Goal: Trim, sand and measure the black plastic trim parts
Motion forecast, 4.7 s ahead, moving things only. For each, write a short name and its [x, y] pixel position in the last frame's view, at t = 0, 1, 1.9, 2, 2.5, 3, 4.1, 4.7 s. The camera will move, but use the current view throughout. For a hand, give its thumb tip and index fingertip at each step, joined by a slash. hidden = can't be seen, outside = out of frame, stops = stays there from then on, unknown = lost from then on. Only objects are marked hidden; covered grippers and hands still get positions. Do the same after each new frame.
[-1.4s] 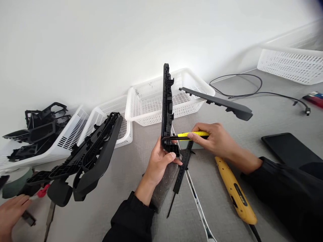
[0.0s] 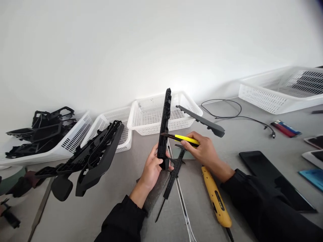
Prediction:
long black plastic trim part: [165, 129] [158, 142] [166, 143] [162, 143] [159, 144] [163, 152] stops
black smartphone: [273, 176] [273, 176] [273, 176] [273, 176] [273, 176] [273, 176] [233, 187] [222, 196]
left hand: [164, 159]/[163, 145] [159, 170]/[155, 156] [162, 169]/[161, 164] [160, 168]/[160, 163] [159, 169]/[155, 154] [164, 169]/[162, 166] stops
right hand: [181, 141]/[186, 143] [200, 156]/[201, 160] [203, 152]/[203, 150] [203, 153]/[203, 153] [185, 160]/[182, 147] [216, 160]/[216, 148] [242, 199]/[228, 174] [225, 220]/[221, 170]

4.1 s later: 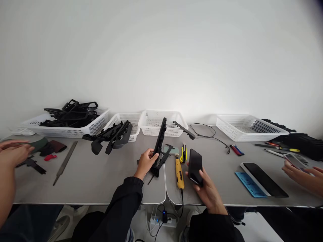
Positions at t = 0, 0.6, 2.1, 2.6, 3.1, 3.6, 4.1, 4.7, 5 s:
black smartphone: [195, 167] [189, 171] [190, 171] [193, 174] [197, 182] [193, 174] [192, 176] [196, 181] [193, 175]
right hand: [197, 170]/[195, 162] [186, 177]/[192, 160] [194, 178]/[194, 160] [202, 173]/[199, 163] [204, 168]/[195, 168] [198, 174]/[198, 161] [200, 170]/[198, 161] [203, 169]/[194, 167] [197, 176]/[198, 163]

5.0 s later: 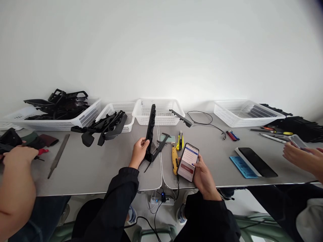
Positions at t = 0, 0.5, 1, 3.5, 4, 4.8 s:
black smartphone: [188, 162] [188, 161] [187, 162] [206, 156] [204, 156] [206, 182]
right hand: [192, 163]/[194, 150] [194, 159]/[193, 147] [193, 159]/[193, 148] [232, 207]/[226, 195] [197, 158]/[203, 154] [225, 192]/[190, 165]

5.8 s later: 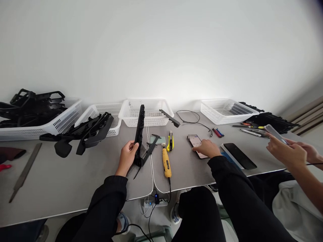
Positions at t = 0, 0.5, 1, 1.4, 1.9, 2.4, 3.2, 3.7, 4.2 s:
long black plastic trim part: [139, 133] [140, 133] [139, 134] [139, 133] [139, 134] [139, 134] [139, 136] [146, 156] [151, 151]
black smartphone: [198, 146] [199, 147] [199, 147] [198, 145] [199, 151] [196, 152] [200, 154] stops
left hand: [139, 143]/[138, 144] [139, 143]/[138, 144] [139, 143]/[139, 144] [139, 143]/[138, 144] [138, 143]/[138, 144] [138, 144]/[137, 145] [135, 143]/[136, 144] [142, 146]/[141, 144] [150, 131]/[148, 129]
right hand: [195, 148]/[201, 144] [175, 170]/[175, 154] unknown

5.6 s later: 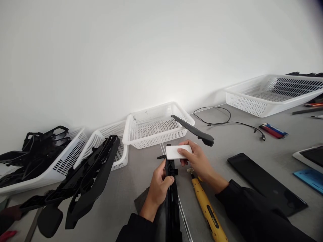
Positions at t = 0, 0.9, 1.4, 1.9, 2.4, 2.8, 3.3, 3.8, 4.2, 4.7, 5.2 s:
green and white sanding pad: [178, 152] [179, 155] [177, 153] [179, 154] [181, 153] [175, 157] [175, 158] [178, 154] [174, 156] [180, 150] [178, 149]
left hand: [175, 176]/[179, 164] [174, 176]/[177, 159] [174, 175]/[175, 158] [173, 174]/[174, 157] [173, 175]/[175, 158] [174, 175]/[175, 159] [174, 175]/[175, 161] stops

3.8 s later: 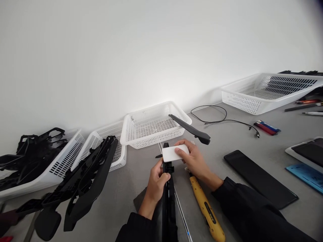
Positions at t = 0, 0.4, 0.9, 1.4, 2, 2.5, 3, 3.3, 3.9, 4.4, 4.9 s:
green and white sanding pad: [175, 153] [172, 155] [177, 149] [175, 148] [179, 142] [174, 147] [173, 153] [173, 152] [174, 157] [174, 157] [171, 159]
right hand: [175, 147]/[175, 148] [175, 148]/[175, 149] [177, 145]/[177, 146] [176, 145]/[176, 146] [181, 139]/[182, 137] [173, 150]/[174, 152] [174, 149]/[174, 150] [175, 148]/[172, 148] [175, 155]/[172, 156] stops

